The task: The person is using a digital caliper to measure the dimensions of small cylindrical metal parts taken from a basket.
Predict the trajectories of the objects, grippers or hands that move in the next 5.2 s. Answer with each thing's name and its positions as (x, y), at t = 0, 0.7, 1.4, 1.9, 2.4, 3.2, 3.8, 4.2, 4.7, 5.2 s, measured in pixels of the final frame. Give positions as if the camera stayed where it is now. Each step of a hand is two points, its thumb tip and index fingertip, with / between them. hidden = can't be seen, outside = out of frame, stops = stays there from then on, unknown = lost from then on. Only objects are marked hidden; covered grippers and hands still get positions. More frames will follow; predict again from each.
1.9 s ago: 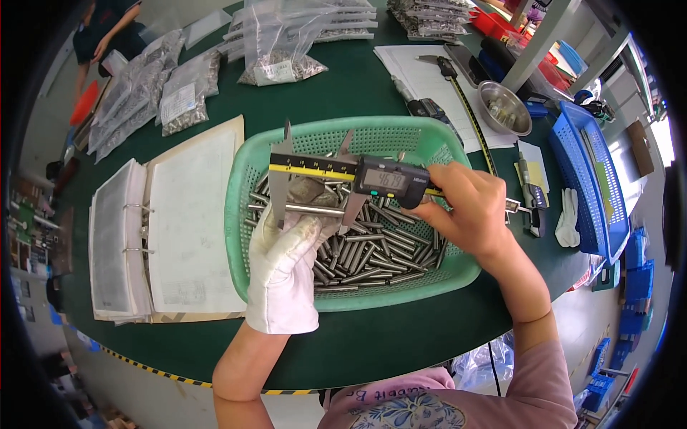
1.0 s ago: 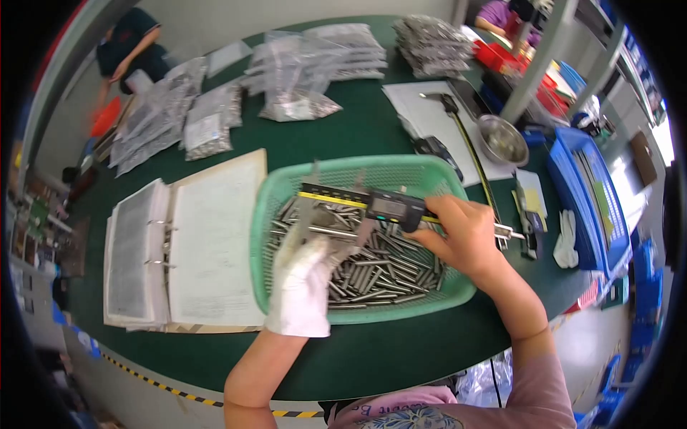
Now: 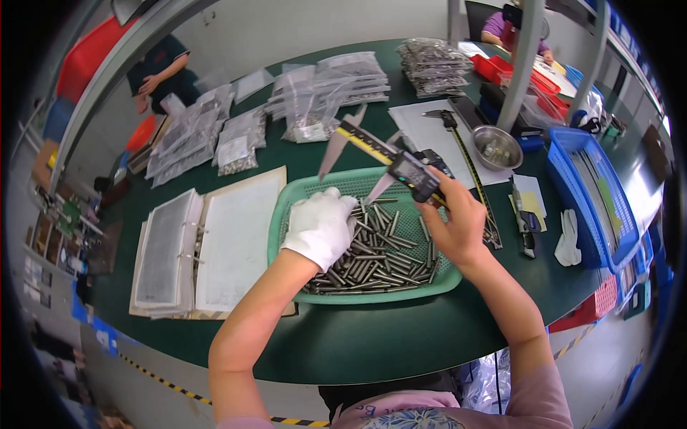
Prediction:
digital caliper with black and yellow scale: (409, 173) (410, 173) (428, 185) (417, 191) (411, 194) (402, 200) (405, 204) (396, 207) (398, 204) (414, 197)
left hand: (344, 217)/(344, 211) (374, 241)/(372, 232) (345, 216)/(344, 205) (347, 223)/(347, 204) (344, 223)/(340, 202) (336, 224)/(334, 201) (330, 223)/(334, 203) (333, 228)/(334, 203) (338, 225)/(339, 202) (353, 221)/(351, 199)
right hand: (417, 202)/(428, 170) (419, 204)/(426, 173) (434, 215)/(437, 187) (425, 219)/(425, 187) (421, 221)/(421, 188) (414, 224)/(415, 193) (412, 229)/(427, 207) (408, 229)/(425, 209) (410, 230)/(424, 207) (420, 223)/(434, 203)

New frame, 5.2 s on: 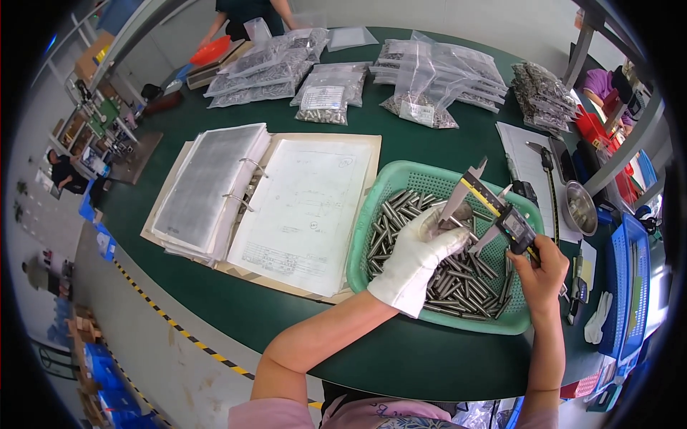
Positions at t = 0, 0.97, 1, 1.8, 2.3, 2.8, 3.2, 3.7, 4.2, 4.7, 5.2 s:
digital caliper with black and yellow scale: (514, 226) (498, 208) (500, 207) (507, 204) (506, 221) (506, 224) (503, 226) (496, 226) (497, 223) (491, 226) (501, 205)
small steel pin: hidden hidden hidden (452, 243) (453, 223) (456, 225) (455, 227) (450, 226) (451, 226) (448, 228) (424, 224)
left hand: (468, 232)/(467, 206) (417, 221)/(416, 208) (419, 220)/(420, 205) (466, 250)/(471, 230) (445, 223)/(444, 201) (448, 226)/(451, 203) (449, 227)/(450, 203) (443, 227)/(444, 206) (443, 227)/(445, 206) (448, 228)/(444, 201) (432, 230)/(436, 207)
right hand: (510, 254)/(530, 241) (507, 242)/(526, 224) (508, 240)/(527, 223) (510, 237)/(531, 222) (511, 252)/(523, 226) (511, 254)/(524, 230) (506, 254)/(525, 239) (502, 256)/(521, 239) (501, 255)/(521, 236) (495, 257)/(519, 243) (503, 241)/(525, 220)

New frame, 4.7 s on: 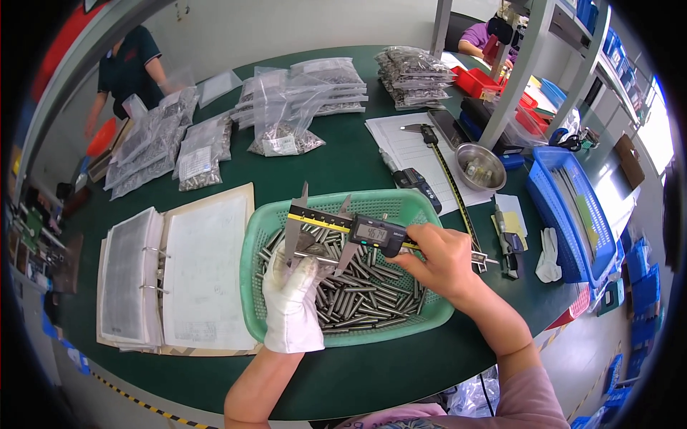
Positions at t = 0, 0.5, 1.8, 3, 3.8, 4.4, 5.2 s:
digital caliper with black and yellow scale: (372, 233) (372, 211) (371, 222) (376, 229) (370, 231) (374, 232) (396, 215)
left hand: (314, 259)/(306, 233) (313, 260)/(310, 237) (305, 253)/(291, 239) (309, 255)/(293, 241) (309, 258)/(304, 242) (310, 260)/(306, 241) (327, 264)/(313, 249)
right hand: (389, 260)/(409, 237) (391, 242)/(404, 214) (394, 249)/(402, 224) (396, 254)/(408, 232) (390, 259)/(403, 231) (390, 261)/(408, 237) (404, 242)/(413, 217)

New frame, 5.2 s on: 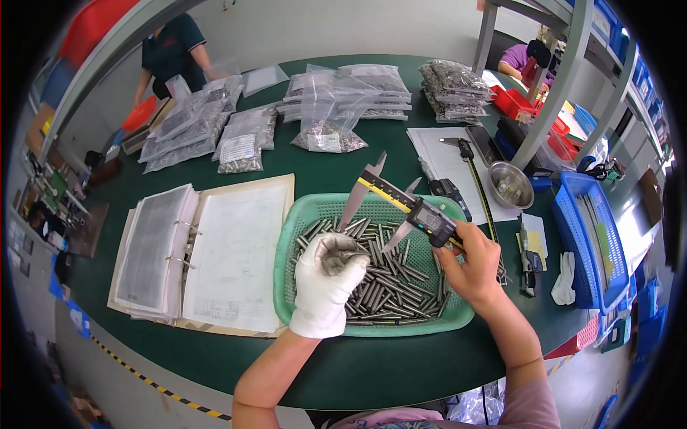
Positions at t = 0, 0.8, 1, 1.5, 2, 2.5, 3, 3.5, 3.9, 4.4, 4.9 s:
digital caliper with black and yellow scale: (429, 220) (419, 230) (415, 230) (408, 234) (408, 218) (403, 215) (410, 216) (414, 234) stops
small steel pin: (350, 254) (361, 247) (358, 247) (354, 251) (329, 245) hidden hidden hidden hidden hidden hidden
small steel pin: hidden hidden hidden hidden hidden hidden (351, 238) (360, 252) stops
left hand: (360, 258)/(350, 242) (349, 247)/(353, 233) (349, 249)/(350, 233) (352, 256)/(350, 230) (335, 251)/(337, 235) (376, 246)/(370, 221) (368, 244)/(368, 228) (353, 256)/(344, 234) (354, 255)/(346, 234) (353, 256)/(344, 232) (352, 257)/(342, 230)
right hand: (434, 246)/(446, 224) (433, 256)/(442, 234) (431, 255)/(442, 235) (420, 261)/(441, 243) (422, 249)/(435, 223) (420, 244)/(434, 221) (423, 247)/(437, 219) (426, 256)/(435, 234) (430, 258)/(436, 235) (431, 259)/(440, 236) (424, 263)/(441, 242)

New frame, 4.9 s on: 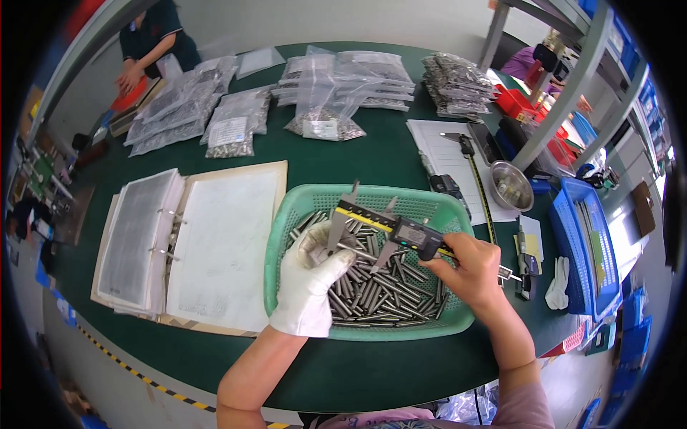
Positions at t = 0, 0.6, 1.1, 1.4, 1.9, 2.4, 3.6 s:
digital caliper with black and yellow scale: (412, 235) (408, 232) (412, 233) (411, 233) (412, 233) (407, 234) (416, 251)
left hand: (351, 255)/(340, 225) (345, 249)/(348, 233) (346, 249)/(351, 233) (347, 249)/(352, 233) (346, 249)/(351, 233) (347, 253)/(351, 230) (363, 257)/(362, 231)
right hand: (424, 262)/(443, 242) (423, 260)/(438, 237) (428, 260)/(438, 236) (430, 257)/(439, 236) (424, 258)/(441, 238) (420, 262)/(441, 242) (436, 266)/(455, 252)

